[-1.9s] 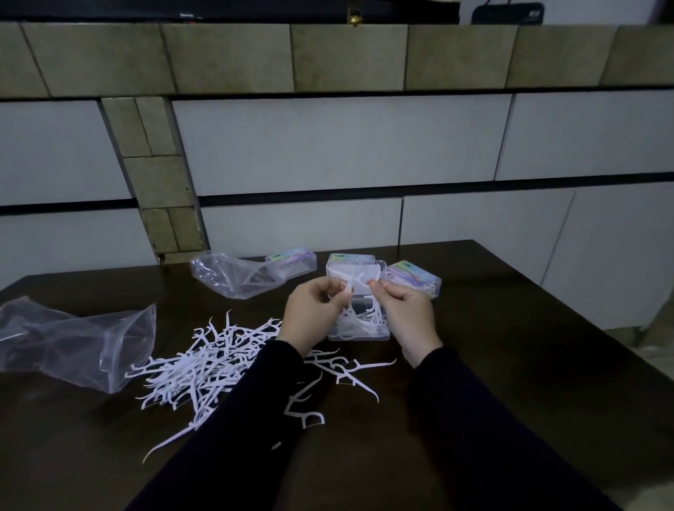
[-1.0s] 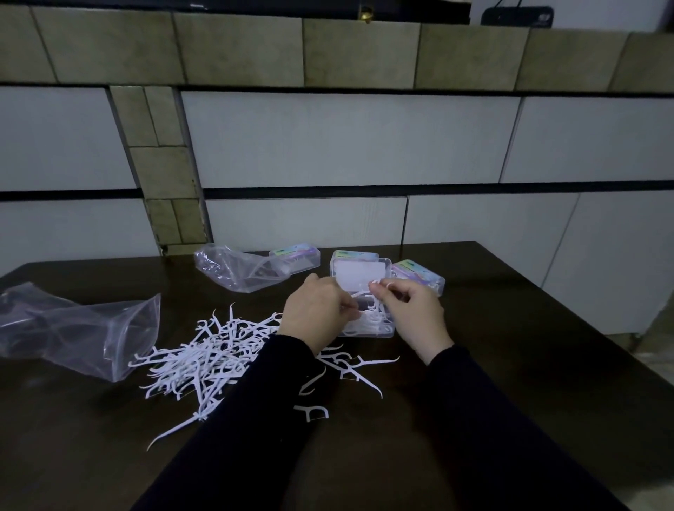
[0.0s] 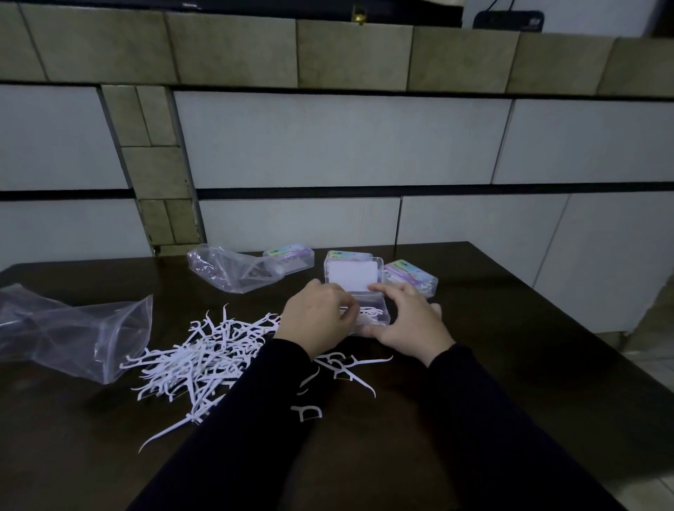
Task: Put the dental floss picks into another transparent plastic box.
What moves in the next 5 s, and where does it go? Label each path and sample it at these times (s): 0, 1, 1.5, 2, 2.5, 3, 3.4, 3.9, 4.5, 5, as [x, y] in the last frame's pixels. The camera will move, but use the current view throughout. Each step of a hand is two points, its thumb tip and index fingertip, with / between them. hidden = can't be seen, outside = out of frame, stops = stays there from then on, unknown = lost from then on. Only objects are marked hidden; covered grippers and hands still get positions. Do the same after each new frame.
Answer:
small bunch of white floss picks: hidden hidden hidden hidden hidden hidden hidden hidden [285, 327] [307, 292]
few white floss picks: hidden hidden hidden hidden hidden hidden hidden [321, 351] [321, 331] [357, 288]
left hand: [356, 300]/[355, 303] [340, 302]/[354, 308] [285, 383]/[288, 359] [269, 423]/[281, 384] [280, 398]/[278, 368] [273, 376]/[280, 343] [280, 369]/[285, 351] [279, 346]/[274, 346] [279, 331]/[283, 334] [306, 301]/[304, 305]
right hand: [352, 322]/[368, 281] [356, 329]/[375, 281] [339, 352]/[341, 344] [348, 343]/[354, 332] [317, 351]/[340, 353] [309, 363]/[316, 343] [311, 362]/[317, 345] [330, 352]/[330, 339] [324, 328]/[326, 318] [358, 281]/[356, 274]

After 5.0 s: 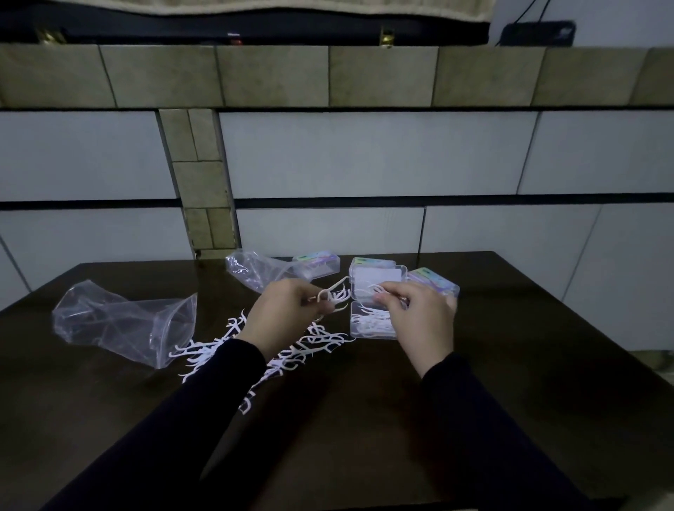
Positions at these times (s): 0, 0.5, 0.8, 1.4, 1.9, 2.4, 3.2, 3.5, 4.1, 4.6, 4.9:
small bunch of white floss picks: [334, 294] [373, 264] [375, 292] [383, 309] [381, 315] [381, 315] hidden hidden hidden hidden hidden
left hand: [333, 302]/[331, 306] [378, 274]/[378, 284] [375, 292]/[379, 297] [382, 312]/[382, 305] [372, 310]/[371, 304] [351, 319]/[341, 320] [374, 300]/[378, 296] [384, 314]/[388, 312] [374, 309]/[374, 310] [303, 328]/[304, 318] [262, 359]/[251, 324]
right hand: [381, 286]/[380, 279] [382, 284]/[377, 280] [373, 299]/[376, 299] [385, 307]/[390, 283] [379, 312]/[391, 293] [384, 326]/[400, 287] [383, 327]/[398, 291] [384, 323]/[399, 290] [375, 328]/[393, 286] [317, 335]/[319, 306] [275, 357]/[267, 320]

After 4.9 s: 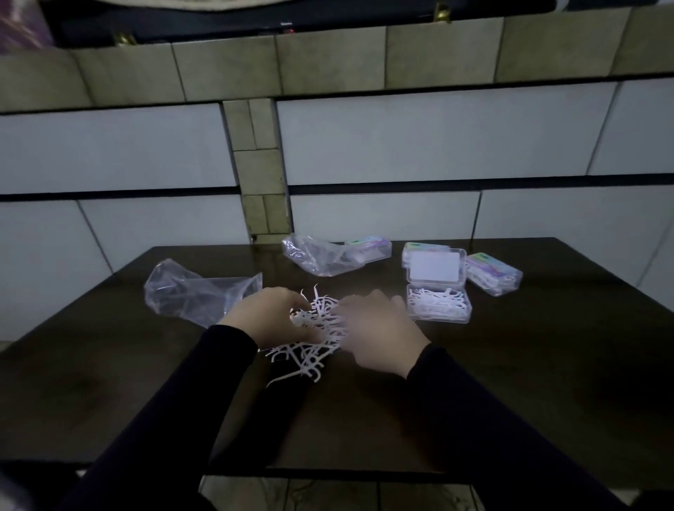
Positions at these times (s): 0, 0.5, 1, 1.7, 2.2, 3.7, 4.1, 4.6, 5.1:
few white floss picks: hidden hidden [314, 308] [371, 262] [430, 240] [438, 286] [453, 292] [443, 300] [443, 300]
small bunch of white floss picks: hidden hidden [356, 320] [390, 285] [439, 284] hidden hidden hidden hidden
left hand: [324, 335]/[310, 303] [312, 323]/[311, 313] [314, 305]/[309, 309] [355, 269]/[354, 270] [416, 253]/[421, 257] [432, 272]/[432, 273] [456, 278]/[454, 271] [438, 275]/[440, 272] [419, 285]/[416, 284]
right hand: [336, 334]/[327, 299] [336, 328]/[333, 313] [350, 316]/[350, 314] [397, 276]/[395, 275] [440, 275]/[438, 271] [437, 305]/[451, 270] [443, 310]/[452, 271] [443, 309]/[458, 269] [443, 309]/[459, 269]

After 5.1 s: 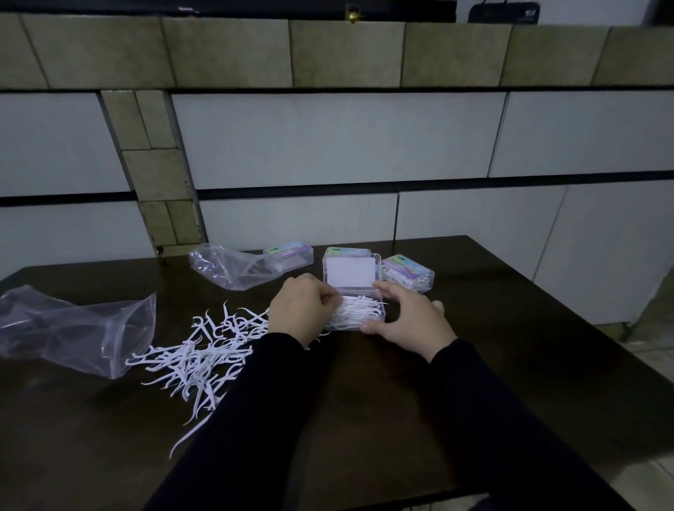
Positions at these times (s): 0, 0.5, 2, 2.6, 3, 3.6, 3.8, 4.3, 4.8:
small bunch of white floss picks: hidden hidden hidden hidden [283, 333] [291, 338] [293, 335] [316, 298] [356, 286]
single white floss pick: hidden hidden hidden hidden hidden [284, 374] [281, 388] stops
left hand: [337, 293]/[335, 292] [357, 299]/[366, 289] [370, 294]/[371, 285] [288, 303]/[295, 297] [265, 346]/[260, 317] [254, 319]/[259, 322] [251, 312]/[259, 310] [269, 279]/[272, 277] [316, 275]/[321, 273]
right hand: [360, 317]/[376, 274] [362, 316]/[375, 276] [365, 317]/[380, 276] [307, 330]/[305, 302] [297, 331]/[288, 314] [301, 327]/[300, 322] [304, 324]/[301, 319] [341, 288]/[337, 283] [372, 280]/[371, 274]

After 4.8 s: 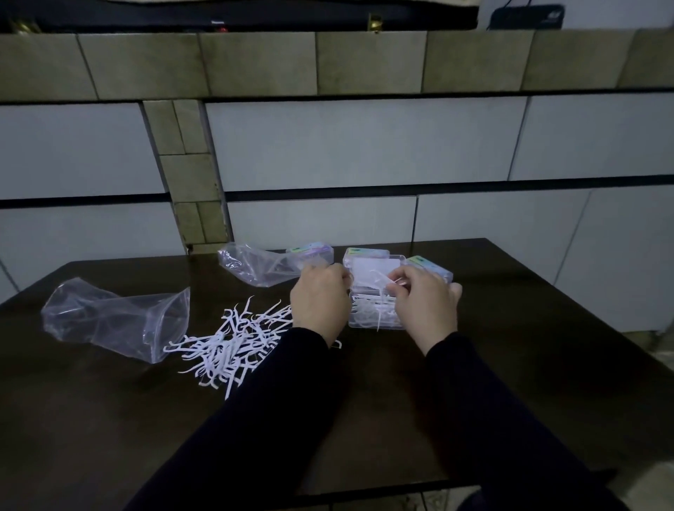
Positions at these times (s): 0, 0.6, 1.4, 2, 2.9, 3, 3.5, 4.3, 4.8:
small bunch of white floss picks: [377, 284] [370, 290] [367, 306] [376, 299] hidden hidden hidden hidden hidden
left hand: [339, 274]/[344, 271] [362, 288]/[364, 287] [354, 302]/[356, 301] [369, 288]/[364, 285] [372, 326]/[357, 275] [371, 324]/[358, 274] [365, 303]/[350, 281] [357, 295]/[367, 291] [379, 322]/[356, 277]
right hand: [392, 279]/[392, 274] [380, 284]/[376, 279] [373, 302]/[376, 294] [381, 303]/[391, 277] [392, 305]/[384, 283] [396, 300]/[385, 278] [402, 297]/[395, 281] [390, 288]/[389, 287] [380, 294]/[377, 291]

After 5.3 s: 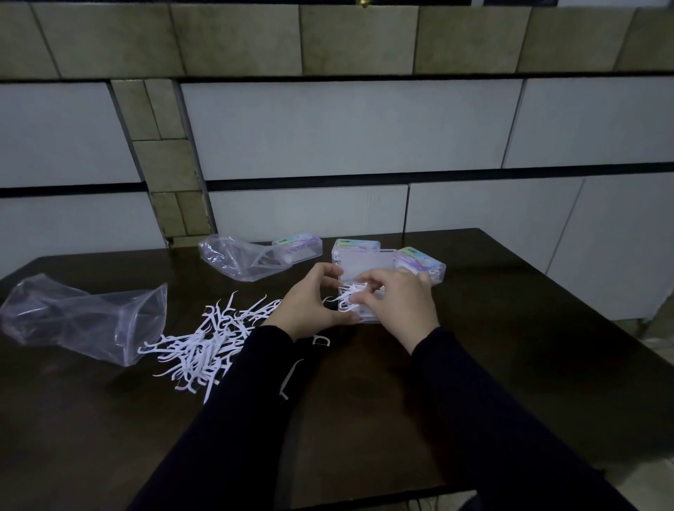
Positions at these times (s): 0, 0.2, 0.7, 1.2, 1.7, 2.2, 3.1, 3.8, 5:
clear plastic box with hinged lid: [364, 286] [364, 285] [363, 284] [364, 284] [363, 285] [364, 285] [362, 285] [364, 286] [365, 300]
left hand: [360, 318]/[343, 274] [359, 318]/[342, 273] [359, 318]/[342, 273] [359, 317]/[341, 271] [359, 318]/[341, 271] [358, 319]/[340, 272] [356, 319]/[338, 270] [357, 318]/[332, 259] [350, 305]/[347, 292]
right hand: [352, 286]/[355, 273] [357, 275]/[357, 276] [370, 273]/[366, 278] [354, 291]/[361, 275] [346, 295]/[359, 289] [377, 287]/[372, 268] [356, 290]/[353, 281] [400, 286]/[394, 281] [373, 307]/[379, 283]

